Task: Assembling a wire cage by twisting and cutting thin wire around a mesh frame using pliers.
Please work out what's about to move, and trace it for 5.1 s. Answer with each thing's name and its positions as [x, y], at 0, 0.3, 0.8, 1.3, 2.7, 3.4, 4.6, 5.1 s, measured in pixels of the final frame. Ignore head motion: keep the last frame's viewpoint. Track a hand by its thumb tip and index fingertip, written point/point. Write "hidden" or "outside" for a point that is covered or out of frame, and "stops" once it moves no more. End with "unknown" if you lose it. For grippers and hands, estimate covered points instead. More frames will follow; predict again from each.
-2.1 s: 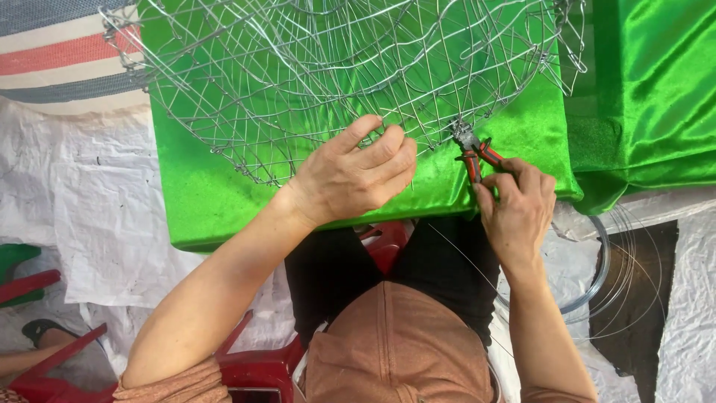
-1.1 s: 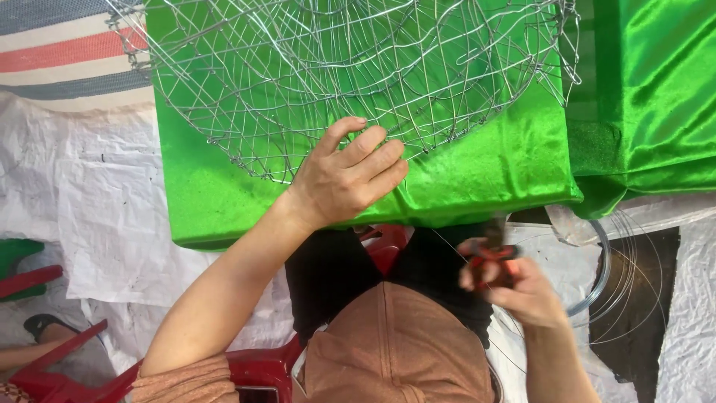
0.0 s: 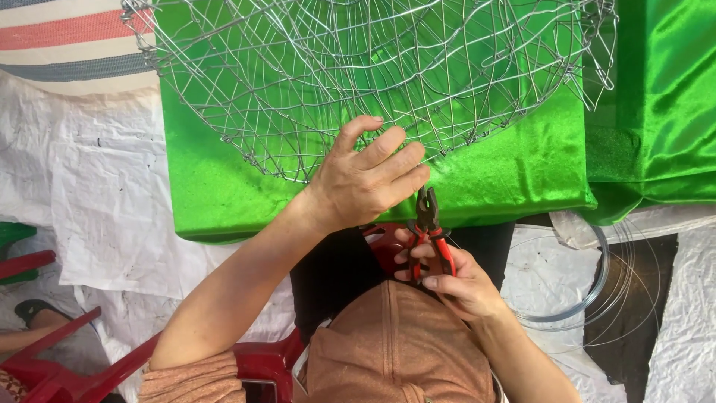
red and black pliers: [428, 234] [429, 231] [437, 231] [470, 237] [488, 167] stops
wire mesh cage frame: [369, 58] [372, 57] [374, 60] [390, 55] [387, 46] [396, 42] [391, 41] [386, 58]
left hand: [428, 168]/[420, 169] [427, 166]/[420, 168] [428, 166]/[416, 173] [400, 155]/[426, 147] [370, 119]/[378, 125] [381, 118]/[385, 119] [381, 116]/[388, 125] [413, 144]/[383, 125]
right hand: [424, 284]/[413, 256] [422, 282]/[412, 257] [431, 278]/[426, 269] [460, 273]/[453, 248] [407, 138]/[425, 107] [422, 98]/[445, 109] [415, 137]/[429, 109] [426, 134]/[446, 106]

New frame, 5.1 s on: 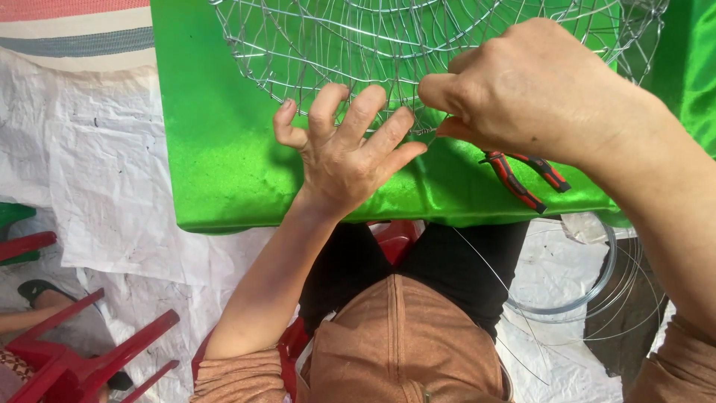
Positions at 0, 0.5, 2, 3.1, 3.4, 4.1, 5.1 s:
red and black pliers: [515, 168] [515, 168] hidden [534, 171] [479, 221] [440, 171] [430, 168]
wire mesh cage frame: [405, 45] [401, 37] [407, 33] [407, 34] [413, 37] [411, 28] [413, 31]
left hand: [430, 140]/[400, 120] [417, 131]/[388, 127] [396, 127]/[395, 115] [334, 97]/[424, 92] [332, 96]/[434, 97] [348, 103]/[418, 94] [328, 107]/[408, 99]
right hand: [445, 130]/[469, 101] [458, 102]/[493, 77] [429, 101]/[452, 95] [544, 196]/[549, 203] [470, 277]/[486, 255] [472, 199]/[443, 198] [464, 188]/[443, 189]

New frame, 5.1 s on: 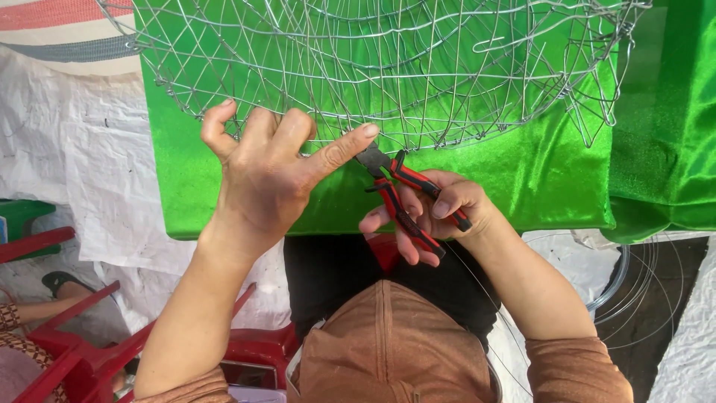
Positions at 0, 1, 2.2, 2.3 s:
red and black pliers: [403, 193] [405, 169] [463, 172] [463, 172]
wire mesh cage frame: [375, 56] [371, 54] [347, 62] [334, 65]
left hand: [291, 135]/[372, 127] [290, 127]/[362, 113] [335, 119]/[307, 122] [331, 120]/[304, 115]
right hand: [438, 214]/[416, 215] [406, 207]/[392, 168] [445, 153]/[429, 150] [368, 68]/[328, 79]

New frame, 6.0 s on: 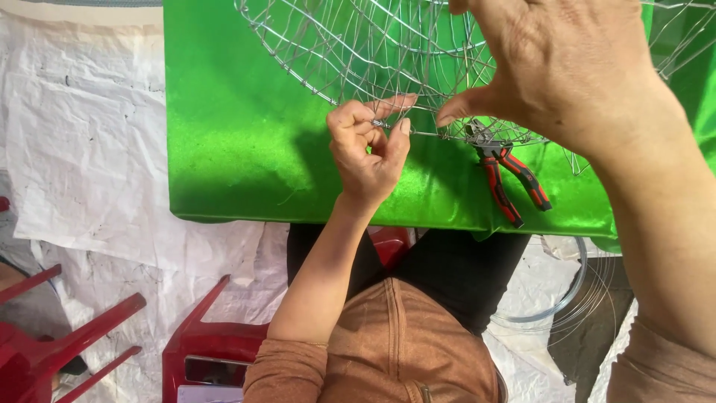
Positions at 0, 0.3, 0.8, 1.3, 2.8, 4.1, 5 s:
red and black pliers: [501, 168] [501, 168] [501, 168] [501, 168] [496, 163] [455, 215] [458, 190]
wire mesh cage frame: [431, 45] [430, 45] [425, 45] [435, 42] [454, 34] [442, 31] [431, 25]
left hand: [402, 124]/[373, 122] [410, 129]/[381, 123] [412, 132]/[389, 123] [413, 127]/[385, 120] [415, 124]/[387, 112] [411, 133]/[383, 121] [402, 130]/[374, 114]

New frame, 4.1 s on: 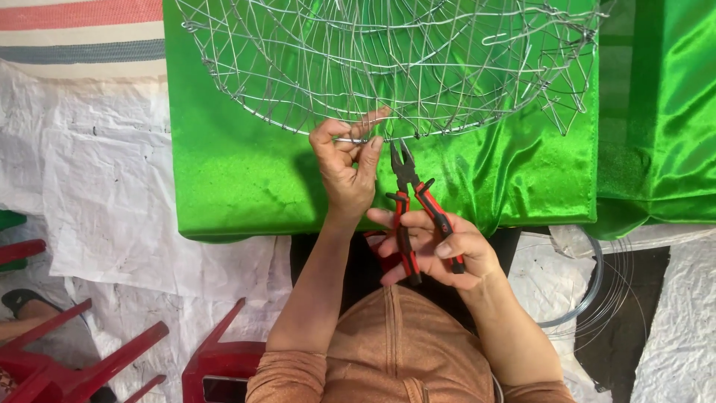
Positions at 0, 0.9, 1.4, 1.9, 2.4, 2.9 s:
red and black pliers: [417, 207] [422, 187] [424, 178] [425, 180] [428, 204] [437, 214]
wire mesh cage frame: [389, 50] [381, 46] [387, 42] [386, 46] [389, 59] [416, 59]
left hand: [377, 140]/[349, 132] [369, 138]/[343, 127] [370, 131]/[355, 117] [380, 137]/[364, 123] [380, 161]/[367, 153] [377, 200]/[360, 155]
right hand: [442, 260]/[401, 220] [463, 227]/[454, 216] [453, 220]/[453, 213] [455, 221]/[455, 212] [458, 239]/[463, 233] [470, 253]/[467, 247]

